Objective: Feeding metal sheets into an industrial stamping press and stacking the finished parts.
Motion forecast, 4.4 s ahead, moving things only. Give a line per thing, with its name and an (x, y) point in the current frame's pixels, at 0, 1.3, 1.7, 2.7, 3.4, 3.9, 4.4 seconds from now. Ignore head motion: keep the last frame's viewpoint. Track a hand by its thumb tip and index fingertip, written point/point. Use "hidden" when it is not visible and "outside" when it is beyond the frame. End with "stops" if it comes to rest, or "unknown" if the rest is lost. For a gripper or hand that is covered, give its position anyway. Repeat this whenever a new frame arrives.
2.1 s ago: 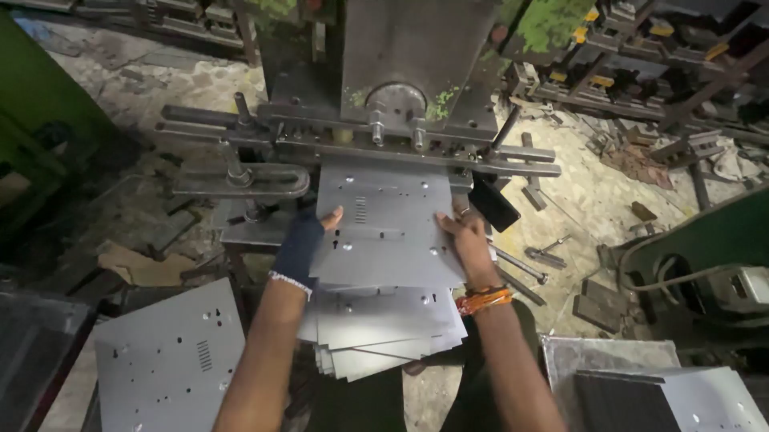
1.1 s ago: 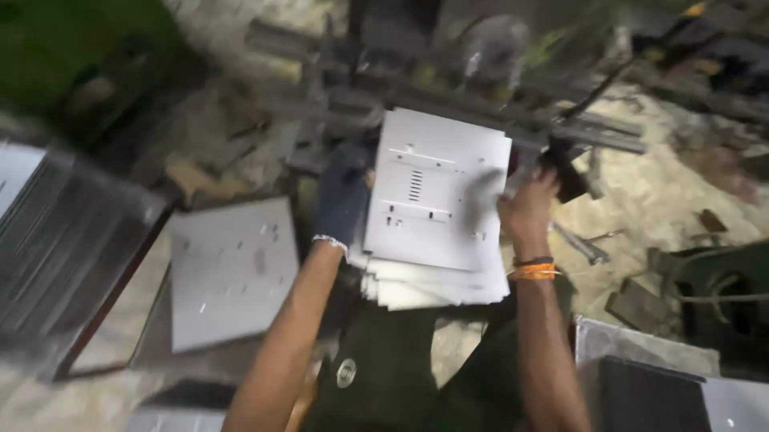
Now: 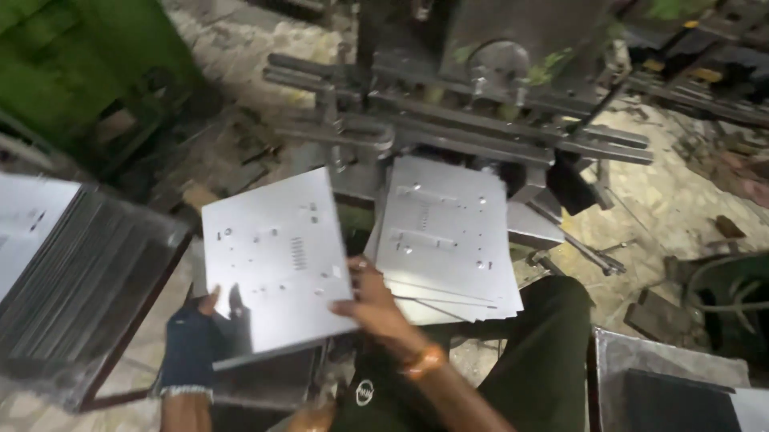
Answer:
perforated silver metal sheet: (279, 264) (461, 191) (462, 191) (465, 208) (464, 192) (458, 200) (461, 250)
perforated silver metal sheet: hidden (264, 277) (264, 277) (264, 277) (264, 277) (264, 277) (250, 289)
left hand: (253, 283)/(253, 266) (412, 174)/(408, 174) (410, 174)/(407, 171) (410, 198)/(410, 203) (409, 170)/(399, 179) (396, 177)/(391, 178) (202, 304)/(168, 311)
right hand: (332, 307)/(336, 268) (508, 196)/(505, 189) (505, 194)/(514, 187) (522, 215)/(524, 216) (518, 189)/(511, 183) (508, 198)/(517, 198) (285, 309)/(288, 288)

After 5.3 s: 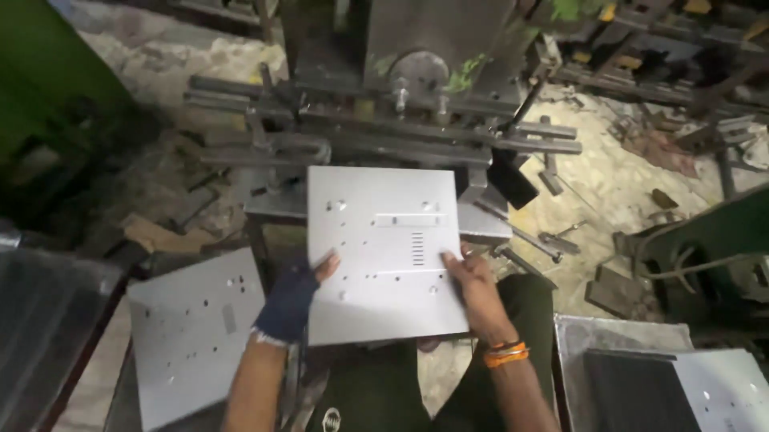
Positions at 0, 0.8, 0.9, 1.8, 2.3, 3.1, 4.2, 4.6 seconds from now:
perforated silver metal sheet: (384, 254) (403, 200) (403, 198) (400, 277) (410, 240) (407, 203) (412, 289) (412, 289)
perforated silver metal sheet: (197, 338) (197, 338) (197, 338) (197, 338) (197, 338) (197, 338) (207, 323) (200, 322)
left hand: (338, 262)/(337, 257) (359, 178)/(339, 172) (359, 175)/(343, 167) (306, 224)/(349, 224) (358, 251)/(363, 240) (352, 189)/(352, 194) (160, 340)/(136, 350) (148, 349)/(137, 371)
right hand: (442, 261)/(445, 246) (456, 195)/(456, 197) (457, 194)/(463, 200) (408, 242)/(401, 195) (455, 220)/(474, 203) (456, 189)/(452, 185) (248, 339)/(259, 309) (238, 356)/(241, 321)

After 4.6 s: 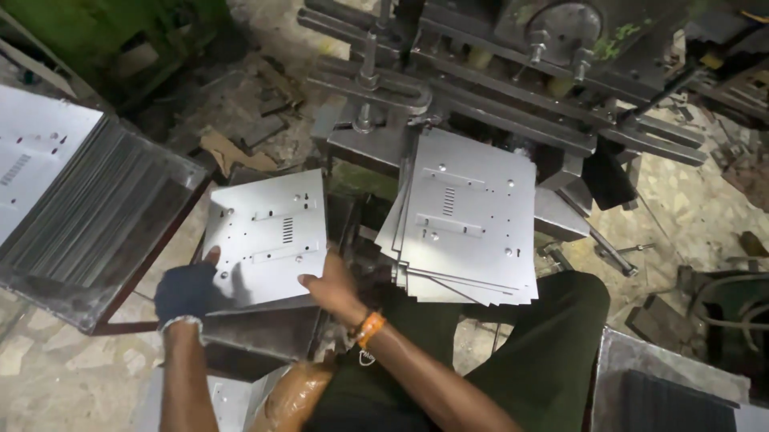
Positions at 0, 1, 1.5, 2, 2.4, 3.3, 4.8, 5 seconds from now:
perforated silver metal sheet: (267, 240) (509, 163) (500, 163) (515, 165) (528, 230) (519, 164) (577, 215) (577, 215)
perforated silver metal sheet: hidden (287, 237) (287, 237) (287, 237) (287, 237) (287, 237) (262, 253) (267, 249)
left hand: (218, 252)/(203, 270) (446, 150)/(441, 147) (437, 146)/(432, 143) (425, 144)/(444, 157) (444, 206)/(449, 199) (443, 141)/(435, 143) (214, 265)/(205, 284) (226, 253)/(224, 263)
right hand: (298, 278)/(305, 248) (550, 170)/(544, 175) (541, 173)/(549, 178) (527, 175)/(545, 174) (468, 221)/(466, 161) (563, 177)/(571, 180) (286, 275)/(306, 258) (312, 278)/(321, 253)

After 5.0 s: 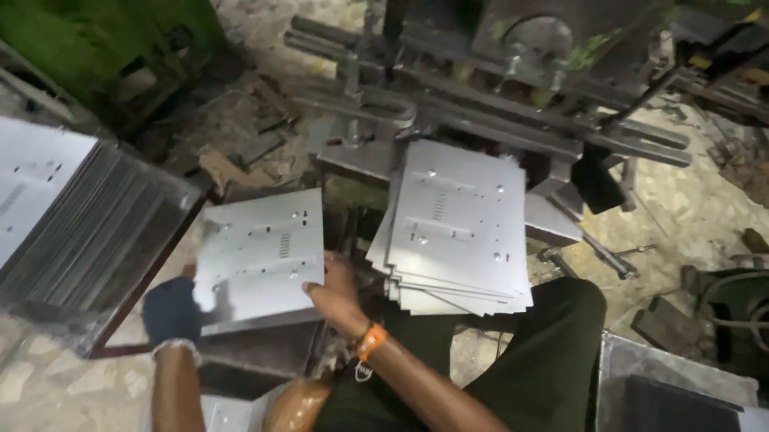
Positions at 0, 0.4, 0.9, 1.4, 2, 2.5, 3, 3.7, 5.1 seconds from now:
perforated silver metal sheet: (262, 257) (407, 238) (485, 171) (488, 158) (489, 162) (466, 245) (503, 170) (504, 157) (477, 231)
left hand: (223, 262)/(221, 273) (343, 243)/(341, 211) (438, 141)/(429, 135) (435, 132)/(423, 122) (417, 131)/(425, 138) (388, 199)/(404, 211) (420, 190)/(430, 190) (433, 154)/(434, 146) (217, 251)/(212, 281)
right hand: (307, 284)/(316, 259) (460, 250)/(464, 234) (535, 172)/(537, 185) (535, 166)/(535, 166) (517, 166)/(545, 162) (452, 215)/(462, 161) (556, 185)/(547, 184) (539, 166)/(538, 164) (303, 277)/(313, 249)

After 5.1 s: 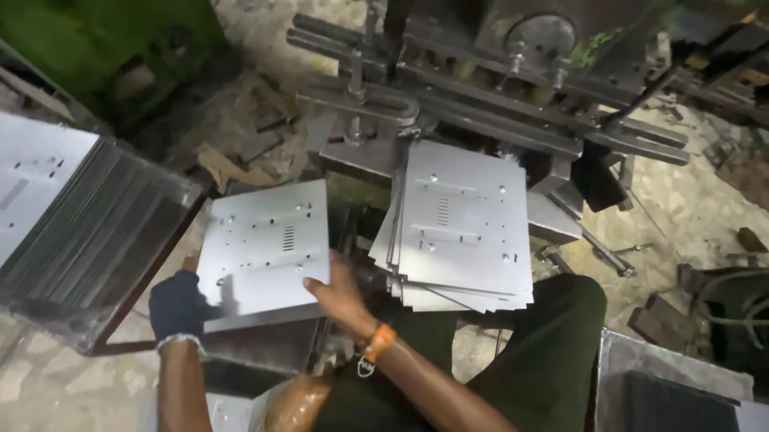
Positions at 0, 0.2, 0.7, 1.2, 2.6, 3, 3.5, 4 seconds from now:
perforated silver metal sheet: (264, 250) (342, 228) (483, 173) (489, 167) (515, 164) (519, 158) (509, 157) (508, 238)
perforated silver metal sheet: hidden (259, 250) (259, 250) (259, 250) (259, 250) (259, 250) (259, 250) (277, 251)
left hand: (219, 252)/(214, 281) (288, 252)/(291, 250) (442, 165)/(424, 161) (437, 153)/(429, 156) (441, 195)/(429, 167) (435, 171)/(427, 159) (430, 184)/(423, 164) (235, 254)/(207, 250)
right hand: (307, 278)/(316, 249) (397, 290)/(396, 249) (534, 181)/(541, 201) (534, 173)/(534, 182) (551, 179)/(549, 192) (544, 173)/(537, 173) (544, 176)/(553, 186) (310, 270)/(316, 241)

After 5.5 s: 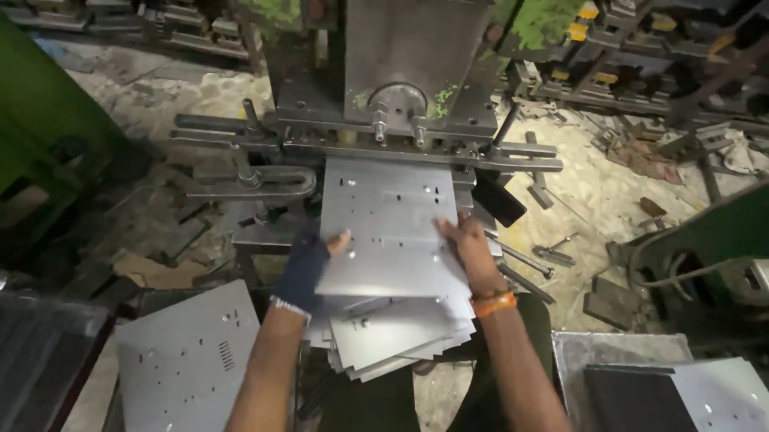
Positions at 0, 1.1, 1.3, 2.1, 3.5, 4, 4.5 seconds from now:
perforated silver metal sheet: (389, 228) (387, 250) (389, 306) (400, 221) (321, 332) stops
perforated silver metal sheet: (190, 360) (190, 360) (190, 360) (190, 360) (201, 363) (183, 359) (370, 245)
left hand: (349, 233)/(341, 223) (291, 235)/(346, 231) (287, 250)/(327, 240) (344, 231)/(350, 224) (160, 352)/(158, 344) (134, 380)/(136, 409) (331, 255)/(324, 237)
right hand: (439, 223)/(442, 213) (415, 224)/(435, 223) (371, 262)/(358, 218) (454, 213)/(451, 205) (245, 355)/(249, 325) (227, 374)/(232, 346) (425, 248)/(422, 238)

